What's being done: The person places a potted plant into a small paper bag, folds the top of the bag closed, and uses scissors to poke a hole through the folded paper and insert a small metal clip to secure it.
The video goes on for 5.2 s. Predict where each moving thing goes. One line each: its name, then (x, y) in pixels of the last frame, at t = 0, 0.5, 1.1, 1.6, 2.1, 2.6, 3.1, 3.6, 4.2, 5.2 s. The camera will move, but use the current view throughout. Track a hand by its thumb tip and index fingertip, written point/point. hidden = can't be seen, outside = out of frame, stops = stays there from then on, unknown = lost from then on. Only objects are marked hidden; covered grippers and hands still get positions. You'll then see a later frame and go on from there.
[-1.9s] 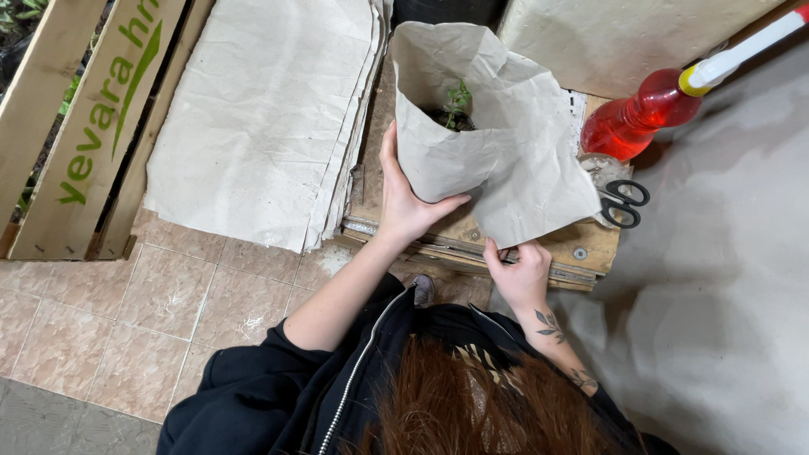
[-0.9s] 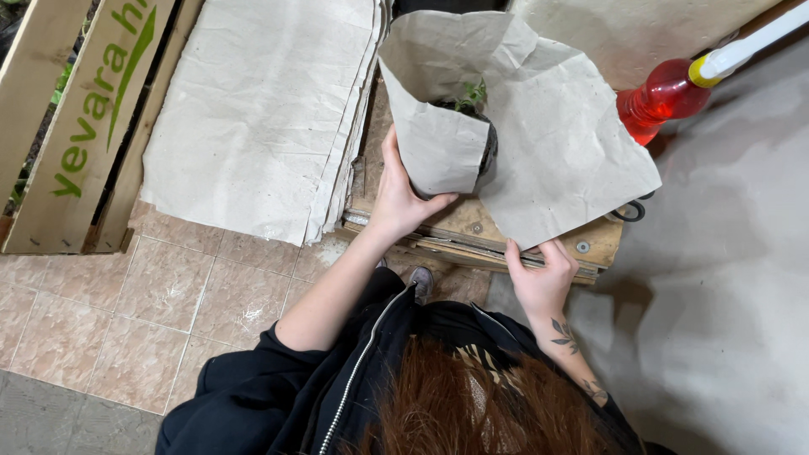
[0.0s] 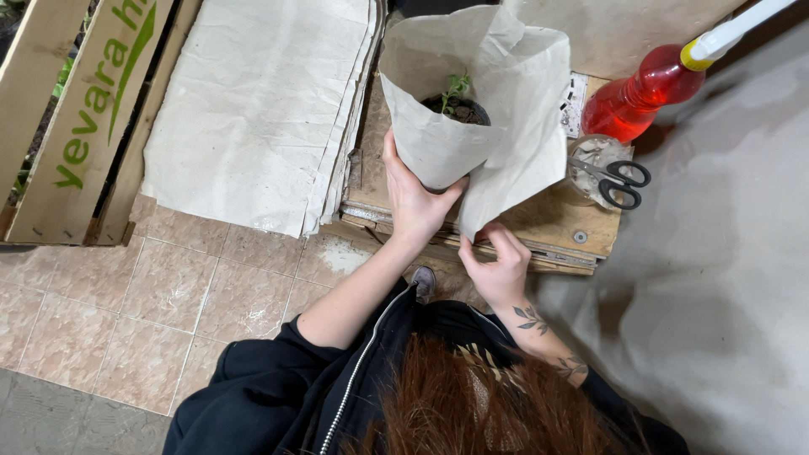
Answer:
grey paper wrapping bag: (480, 114) (467, 112) (477, 108) (478, 106) (453, 106) (452, 100) (446, 99) (484, 102) (487, 105) (456, 84)
small potted plant: (455, 107) (459, 102) (466, 96) (478, 90) (476, 82) (478, 78) (476, 79) (473, 82) (473, 91) (454, 112)
left hand: (466, 177)/(391, 119) (415, 192)/(398, 124) (424, 202)/(401, 112) (420, 181)/(421, 120) (420, 183)/(421, 118) (418, 184)/(421, 123) (417, 185)/(420, 124) (416, 184)/(418, 126) (413, 182)/(415, 132) (434, 207)/(400, 154)
right hand: (467, 233)/(476, 240) (428, 215)/(439, 219) (421, 202)/(426, 199) (451, 186)/(498, 162) (481, 131)/(489, 66) (481, 127)/(496, 103) (468, 131)/(475, 136) (494, 166)/(542, 73) (444, 190)/(473, 155) (429, 191)/(448, 140)

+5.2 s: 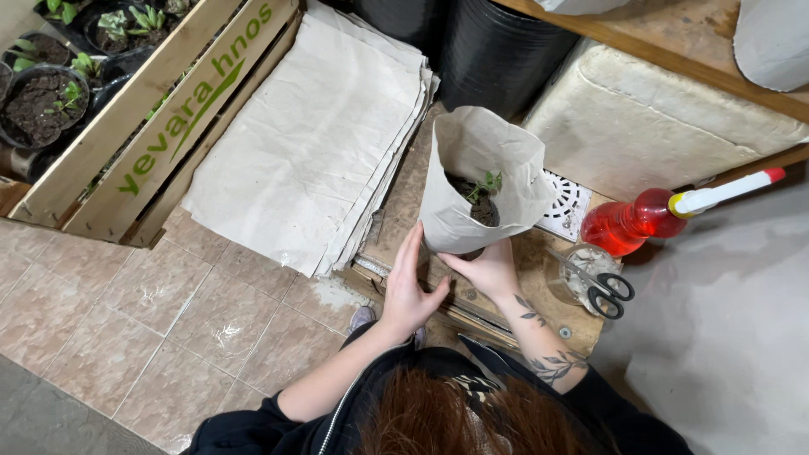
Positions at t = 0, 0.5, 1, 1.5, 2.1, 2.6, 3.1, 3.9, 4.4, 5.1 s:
grey paper wrapping bag: (483, 179) (475, 173) (503, 169) (591, 158) (598, 155) (598, 144) (575, 169) stops
small potted plant: (475, 197) (456, 196) (479, 180) (565, 174) hidden hidden hidden hidden hidden hidden
black-handled scissors: (599, 287) (599, 287) (599, 287) (599, 287) (599, 287) (599, 287) (599, 287) (592, 280) (599, 276) (650, 298)
left hand: (442, 276)/(422, 224) (454, 255)/(429, 193) (457, 243)/(460, 194) (511, 216)/(535, 182) (516, 203)/(543, 159) (512, 180)/(535, 157) (492, 178)/(519, 148) (537, 273)/(551, 255) (545, 262)/(547, 256) (543, 271)/(546, 260)
right hand: (439, 259)/(465, 217) (440, 275)/(482, 227) (458, 241)/(498, 207) (515, 217)/(567, 209) (516, 211)/(577, 213) (516, 189)/(580, 200) (511, 213)/(590, 207) (603, 300)/(602, 266) (614, 293)/(602, 266) (631, 297)/(658, 284)

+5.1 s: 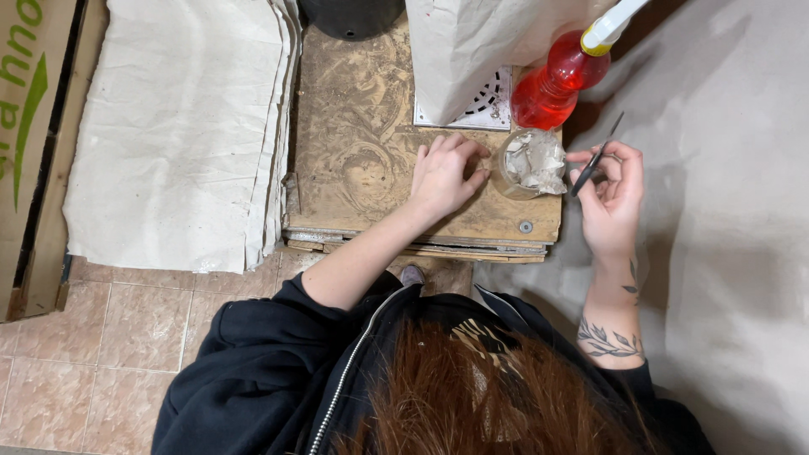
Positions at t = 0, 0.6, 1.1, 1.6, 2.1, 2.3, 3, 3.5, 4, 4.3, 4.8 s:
black-handled scissors: (594, 161) (583, 145) (580, 149) (579, 146) (580, 145) (584, 145) (580, 144) (578, 144) (577, 143) (582, 145) (616, 143)
left hand: (484, 174)/(483, 161) (484, 169)/(482, 167) (471, 193)/(467, 192) (473, 201)/(467, 206) (475, 206)/(470, 211) (464, 202)/(465, 199) (486, 188)/(482, 173) (487, 182)/(480, 173) (481, 188)/(477, 187) (477, 189)/(472, 188) (480, 181)/(473, 183)
right hand: (576, 167)/(598, 142) (553, 156)/(583, 133) (555, 156)/(592, 134) (556, 155)/(595, 137) (557, 154)/(595, 137) (560, 154)/(596, 138) (560, 155)/(589, 138) (559, 156)/(588, 139) (562, 156)/(591, 139) (562, 155)/(592, 140) (581, 149)/(622, 132)

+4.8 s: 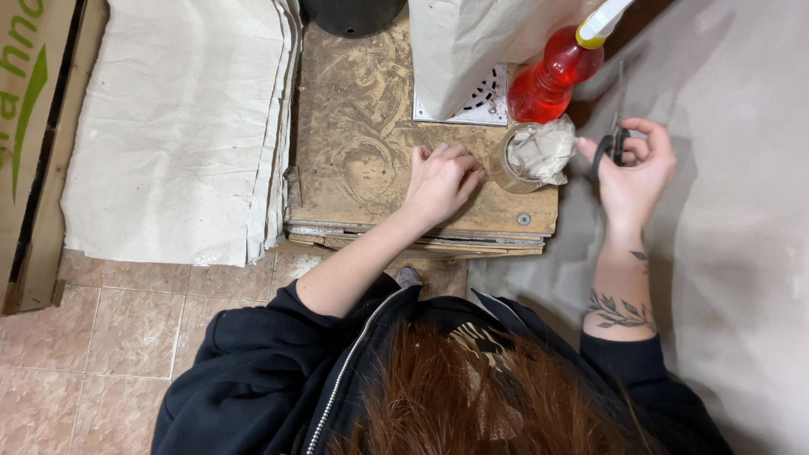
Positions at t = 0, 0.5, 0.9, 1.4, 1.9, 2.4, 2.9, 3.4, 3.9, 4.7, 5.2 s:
black-handled scissors: (614, 135) (586, 144) (547, 152) (568, 168) (531, 164) (504, 156) (500, 157) (501, 160) (516, 163) (536, 153) (531, 119)
piece of clear tape: hidden hidden hidden hidden hidden hidden hidden (483, 159) (466, 153) (466, 179) (489, 136)
left hand: (482, 174)/(475, 176) (479, 180)/(473, 180) (480, 180)/(474, 179) (477, 179)/(473, 178) (479, 168)/(472, 171) (478, 169)/(473, 170) (477, 168)/(475, 168) (474, 170)/(471, 170) (456, 156)/(453, 153) (457, 196)/(465, 167) (473, 160)/(483, 129)
right hand: (580, 142)/(619, 125) (560, 148)/(590, 126) (531, 169)/(538, 132) (568, 198)/(574, 153) (568, 169)/(545, 146) (533, 134)/(531, 146) (518, 126)/(520, 145) (524, 140)/(528, 154) (541, 161)/(534, 158) (547, 166)/(542, 131) (494, 142)/(500, 127)

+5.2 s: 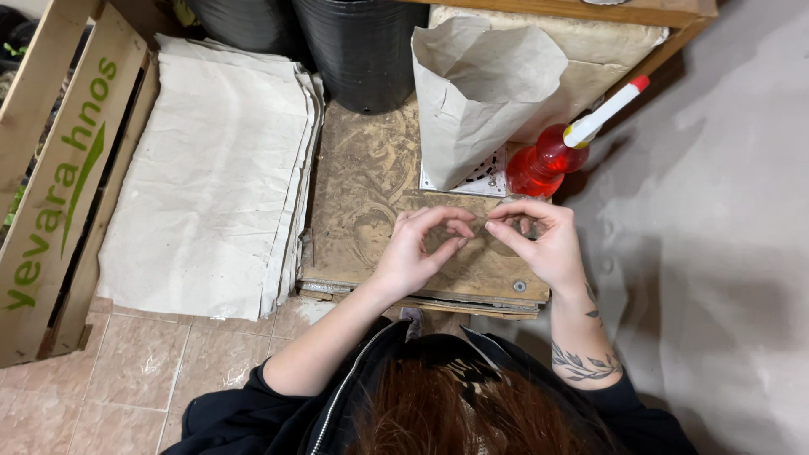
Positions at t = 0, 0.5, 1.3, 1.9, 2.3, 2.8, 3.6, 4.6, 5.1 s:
grey paper wrapping bag: (478, 101) (478, 101) (478, 101) (486, 116) (480, 122) (482, 128) (478, 129) (468, 136) (466, 134)
piece of clear tape: (482, 221) (462, 207) (657, 48) (611, 75) (563, 65) (577, 52) (603, 28) (574, 24) (573, 34)
left hand: (466, 243)/(475, 218) (445, 233)/(453, 203) (438, 114)/(407, 43) (447, 89)/(414, 81) (456, 87)/(455, 87) (469, 87)/(466, 80) (468, 88)/(477, 76) (475, 67)/(466, 82) (455, 76)/(472, 70)
right hand: (486, 224)/(492, 212) (466, 211)/(469, 208) (538, 128)/(629, 83) (511, 97)/(606, 81) (504, 93)/(567, 66) (501, 91)/(553, 67) (507, 67)/(602, 34) (506, 81)/(570, 28) (497, 85)/(568, 35)

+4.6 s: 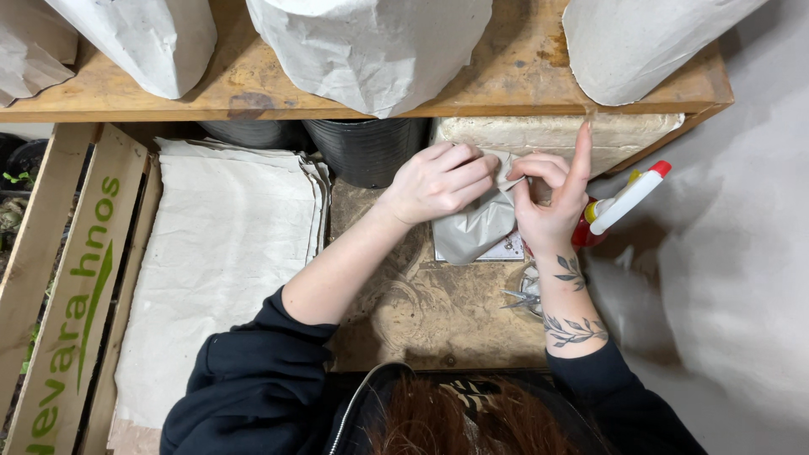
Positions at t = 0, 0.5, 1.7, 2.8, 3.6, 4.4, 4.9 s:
piece of clear tape: (589, 114) (590, 125) (569, 158) (489, 190) (487, 195) (482, 176) (485, 177)
left hand: (496, 172)/(485, 180) (476, 180)/(490, 167) (474, 195)/(478, 175) (451, 185)/(473, 172) stops
right hand: (521, 163)/(588, 124) (512, 169)/(587, 131) (493, 177)/(561, 151) (489, 200)/(492, 189) (489, 208)/(487, 189) (485, 178)/(492, 183) (488, 180)/(496, 185)

